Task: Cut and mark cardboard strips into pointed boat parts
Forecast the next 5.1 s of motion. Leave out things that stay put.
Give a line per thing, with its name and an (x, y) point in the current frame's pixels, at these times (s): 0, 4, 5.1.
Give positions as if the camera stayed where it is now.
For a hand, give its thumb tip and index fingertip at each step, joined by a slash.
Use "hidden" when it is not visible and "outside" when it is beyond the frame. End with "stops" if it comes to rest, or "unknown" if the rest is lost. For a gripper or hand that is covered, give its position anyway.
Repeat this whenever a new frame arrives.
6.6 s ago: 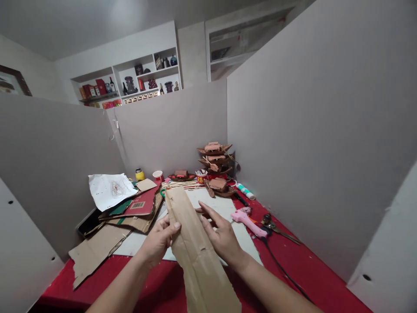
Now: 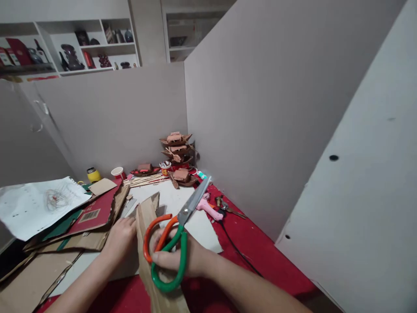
green and brown cardboard strip: (156, 256) (202, 196) (118, 232)
green and orange scissors: (177, 228) (264, 198) (185, 215)
right hand: (159, 259)/(160, 260) (224, 183)/(224, 182) (181, 225)/(184, 226)

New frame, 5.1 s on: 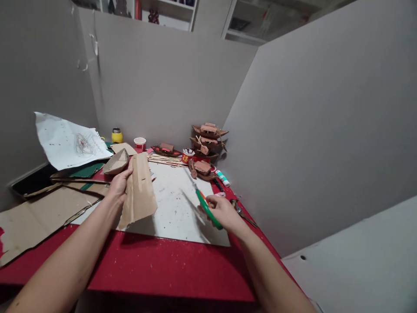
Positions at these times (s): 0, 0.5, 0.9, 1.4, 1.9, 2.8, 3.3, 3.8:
green and brown cardboard strip: (139, 191) (141, 192) (143, 193) (146, 195) stops
green and orange scissors: (202, 200) (201, 215) (198, 217) (202, 209) (199, 208) (198, 207) (205, 231) (180, 238)
right hand: (201, 208)/(203, 209) (199, 222)/(209, 231) (200, 220)/(209, 229) (203, 213)/(208, 212) (202, 212)/(206, 210) (200, 211)/(204, 210) (206, 234)/(213, 241) (225, 211)/(228, 206)

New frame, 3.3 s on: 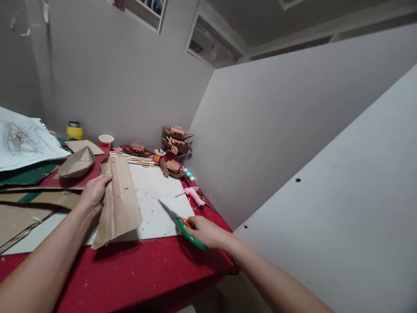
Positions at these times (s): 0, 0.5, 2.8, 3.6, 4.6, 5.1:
green and orange scissors: (182, 224) (160, 236) (160, 236) (163, 239) (192, 221) (185, 225)
right hand: (183, 227)/(188, 232) (197, 203)/(198, 199) (164, 186)/(170, 180) (174, 251)/(169, 236) (194, 231)/(190, 223) (190, 229)/(187, 225)

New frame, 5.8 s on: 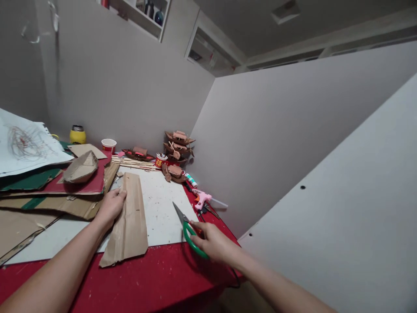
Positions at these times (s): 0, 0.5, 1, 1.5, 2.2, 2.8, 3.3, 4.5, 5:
green and brown cardboard strip: (129, 220) (130, 220) (129, 218) (128, 211) (135, 206) (161, 216) (163, 206) (150, 188) (93, 163)
green and orange scissors: (188, 227) (194, 225) (196, 218) (195, 211) (181, 195) (181, 202) (175, 200) (166, 206) (160, 209)
left hand: (130, 192)/(131, 192) (130, 194)/(130, 194) (130, 193)/(132, 193) (126, 189)/(127, 187) (134, 184)/(133, 178) (151, 190)/(150, 201) (171, 221)/(172, 194) (161, 199)/(157, 192) (112, 168)/(104, 159)
right hand: (194, 231)/(191, 229) (195, 233)/(192, 230) (194, 235)/(191, 230) (193, 220)/(192, 209) (173, 189)/(170, 190) (173, 193)/(176, 185) (175, 190)/(172, 184) (163, 205)/(165, 191) (160, 216)/(166, 202)

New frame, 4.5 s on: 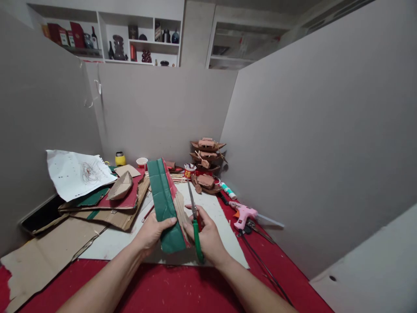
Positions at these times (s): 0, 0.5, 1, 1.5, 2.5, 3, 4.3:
green and brown cardboard strip: (168, 205) (122, 187) (105, 182) (124, 181) (133, 183) (132, 181) (146, 193)
green and orange scissors: (195, 222) (188, 226) (187, 230) (183, 234) (182, 237) (181, 239) (185, 238)
left hand: (177, 217)/(176, 209) (135, 189)/(130, 182) (125, 185)/(119, 179) (139, 191)/(135, 180) (148, 194)/(146, 187) (146, 193)/(144, 184) (155, 197)/(153, 191)
right hand: (182, 223)/(185, 208) (181, 234)/(188, 219) (180, 237)/(186, 238) (176, 244)/(180, 242) (175, 246)/(185, 251) (172, 246)/(185, 253) (174, 241)/(187, 250)

